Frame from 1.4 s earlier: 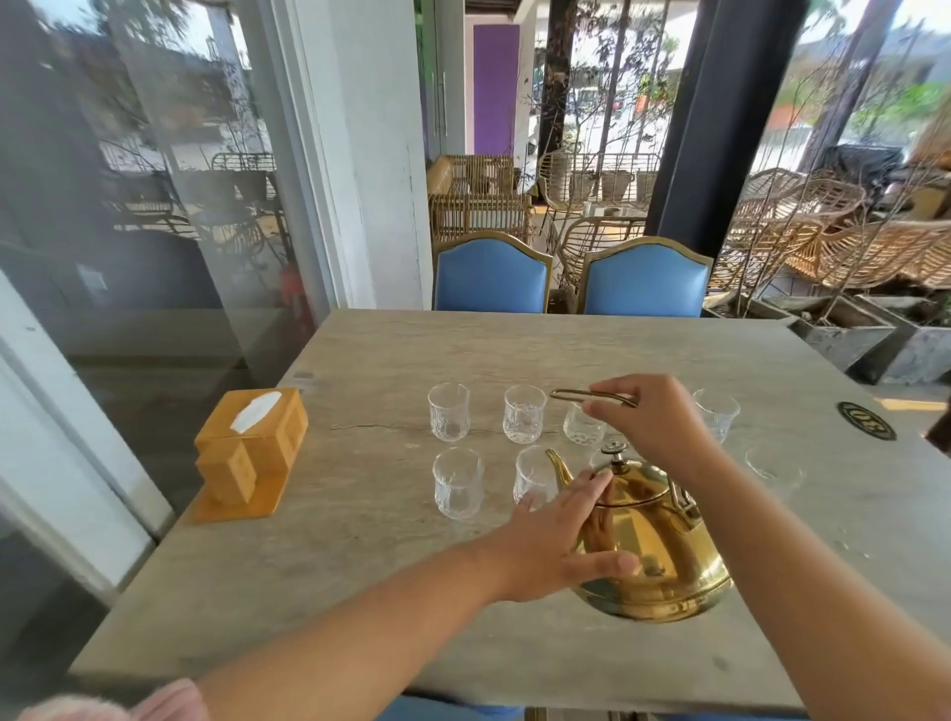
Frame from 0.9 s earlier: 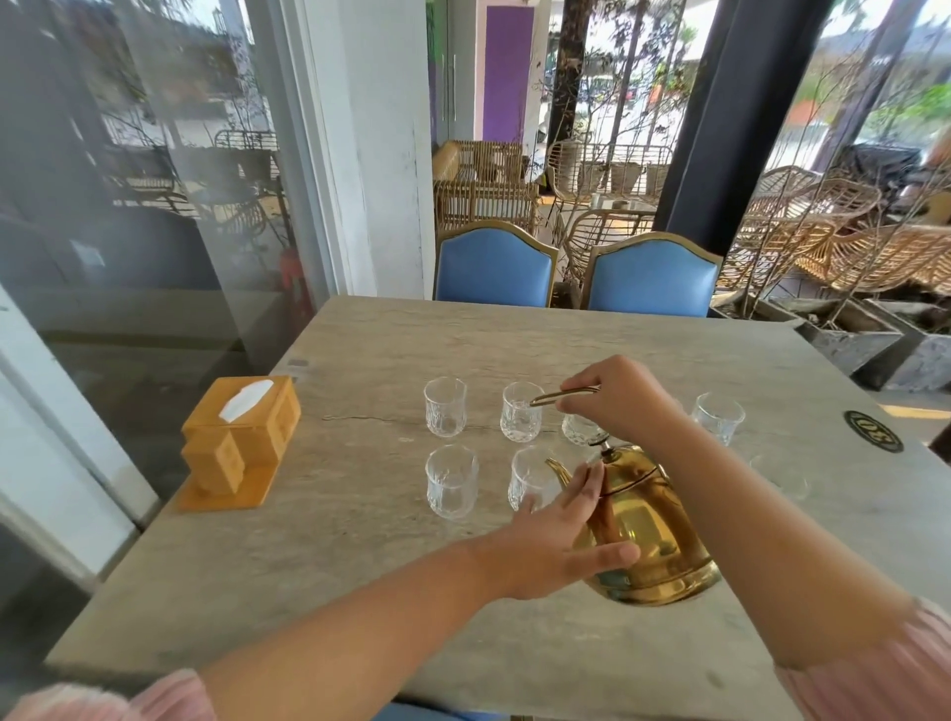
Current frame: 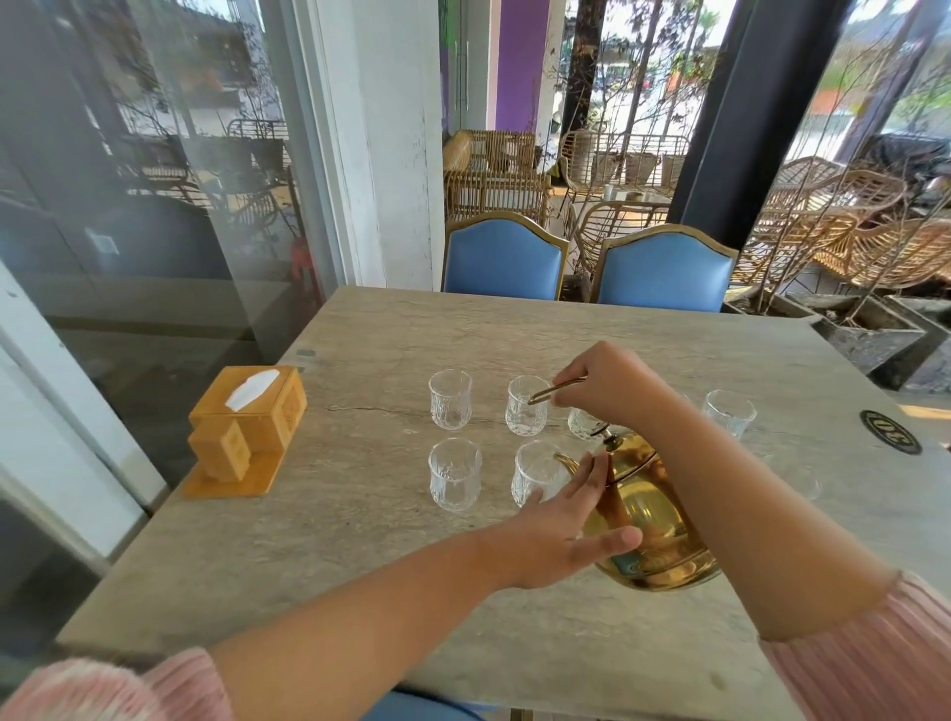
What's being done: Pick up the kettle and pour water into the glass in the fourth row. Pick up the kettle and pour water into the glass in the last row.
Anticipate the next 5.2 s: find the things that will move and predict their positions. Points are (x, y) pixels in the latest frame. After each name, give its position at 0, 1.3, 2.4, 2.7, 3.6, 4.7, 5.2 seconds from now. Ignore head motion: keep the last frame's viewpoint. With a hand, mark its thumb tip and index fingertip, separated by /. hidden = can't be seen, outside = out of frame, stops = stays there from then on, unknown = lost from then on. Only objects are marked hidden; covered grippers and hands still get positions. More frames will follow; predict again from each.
gold metal kettle: (651, 511) (653, 517) (652, 532) (643, 541) (536, 524) (530, 499) (531, 496)
left hand: (646, 536)/(605, 450) (645, 540)/(604, 451) (640, 554)/(607, 459) (632, 568)/(609, 463) (506, 559)/(499, 454) (505, 527)/(495, 440) (505, 525)/(494, 437)
right hand: (552, 393)/(549, 384) (550, 400)/(548, 387) (558, 401)/(557, 386) (579, 393)/(583, 374) (453, 396)/(457, 382) (437, 392)/(457, 392) (437, 390)/(455, 386)

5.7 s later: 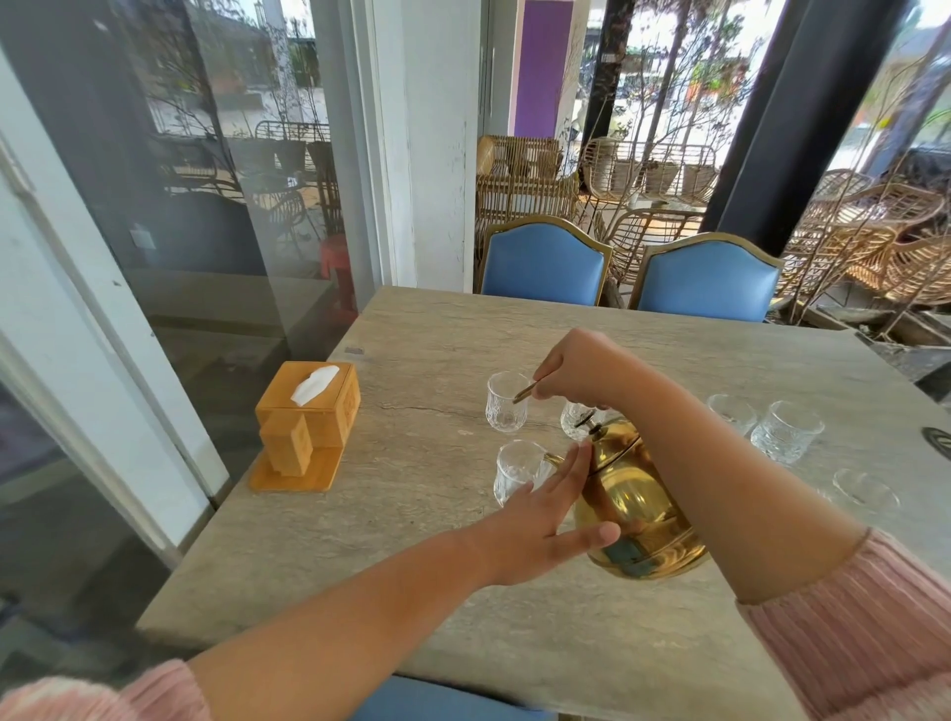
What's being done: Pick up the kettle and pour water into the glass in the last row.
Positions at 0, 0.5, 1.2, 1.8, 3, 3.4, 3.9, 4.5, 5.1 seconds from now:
gold metal kettle: (637, 500) (639, 491) (636, 491) (643, 526) (636, 407) (615, 391) (600, 384) (595, 379) (596, 377)
left hand: (622, 528)/(588, 439) (625, 521)/(586, 431) (623, 524)/(586, 431) (619, 561)/(604, 456) (629, 431)/(598, 356) (613, 407)/(574, 355) (594, 403)/(561, 351) (591, 398)/(557, 344) (593, 394)/(556, 342)
right hand: (533, 389)/(543, 383) (530, 383)/(541, 379) (530, 385)/(534, 377) (575, 388)/(573, 370) (585, 290)/(582, 291) (539, 305)/(542, 313) (515, 311)/(525, 318) (507, 307)/(522, 314) (505, 310)/(519, 314)

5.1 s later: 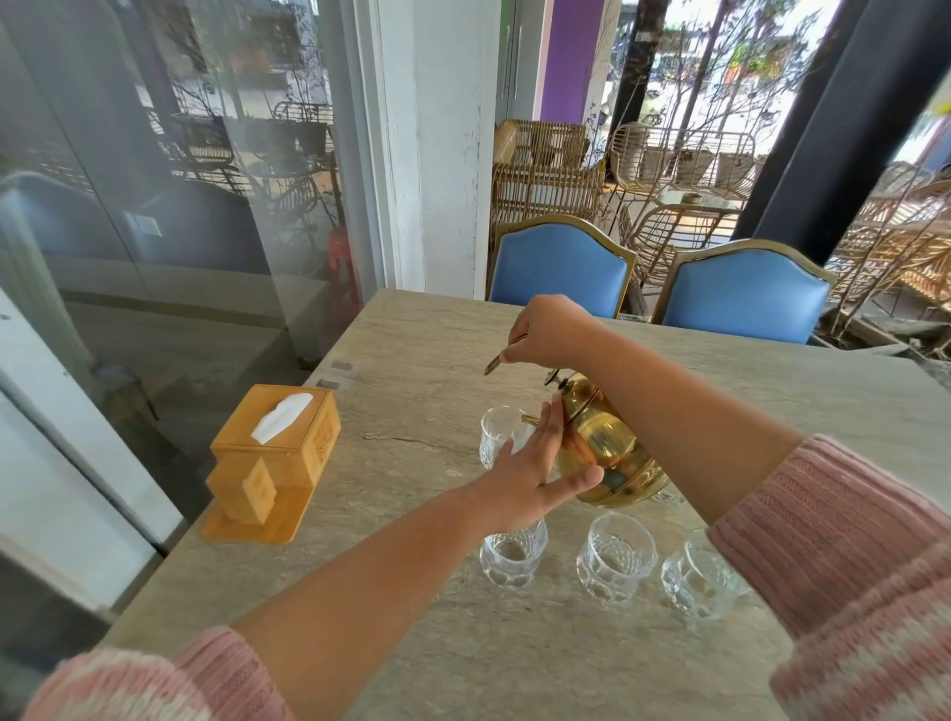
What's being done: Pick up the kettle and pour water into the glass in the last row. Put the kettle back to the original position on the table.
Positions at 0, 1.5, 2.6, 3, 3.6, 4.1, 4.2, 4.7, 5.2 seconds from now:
gold metal kettle: (608, 442) (610, 423) (609, 435) (625, 456) (666, 595) outside outside outside outside
left hand: (602, 472)/(559, 392) (605, 467)/(553, 387) (605, 479)/(558, 387) (622, 490)/(581, 393) (686, 573)/(654, 478) outside/(922, 581) outside outside outside
right hand: (499, 349)/(517, 350) (486, 348)/(505, 346) (498, 343)/(515, 344) (557, 326)/(568, 322) (696, 395)/(727, 422) outside outside outside outside

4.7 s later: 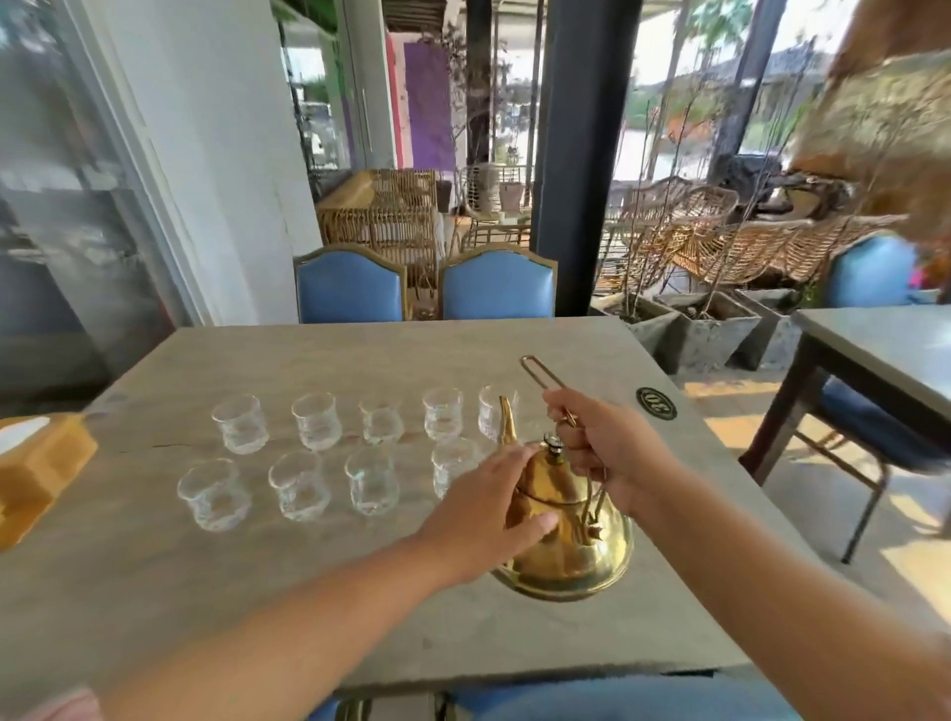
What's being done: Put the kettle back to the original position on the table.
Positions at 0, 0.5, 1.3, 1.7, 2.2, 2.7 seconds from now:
gold metal kettle: (562, 523) (651, 531) (635, 423) (628, 427) stops
left hand: (560, 512)/(544, 440) (645, 530)/(627, 459) (635, 443)/(612, 389) (630, 446)/(608, 396) stops
right hand: (542, 396)/(555, 418) (636, 422)/(645, 443) (632, 361)/(645, 378) (624, 367)/(632, 382) (622, 371)/(627, 389) (658, 426)/(649, 406)

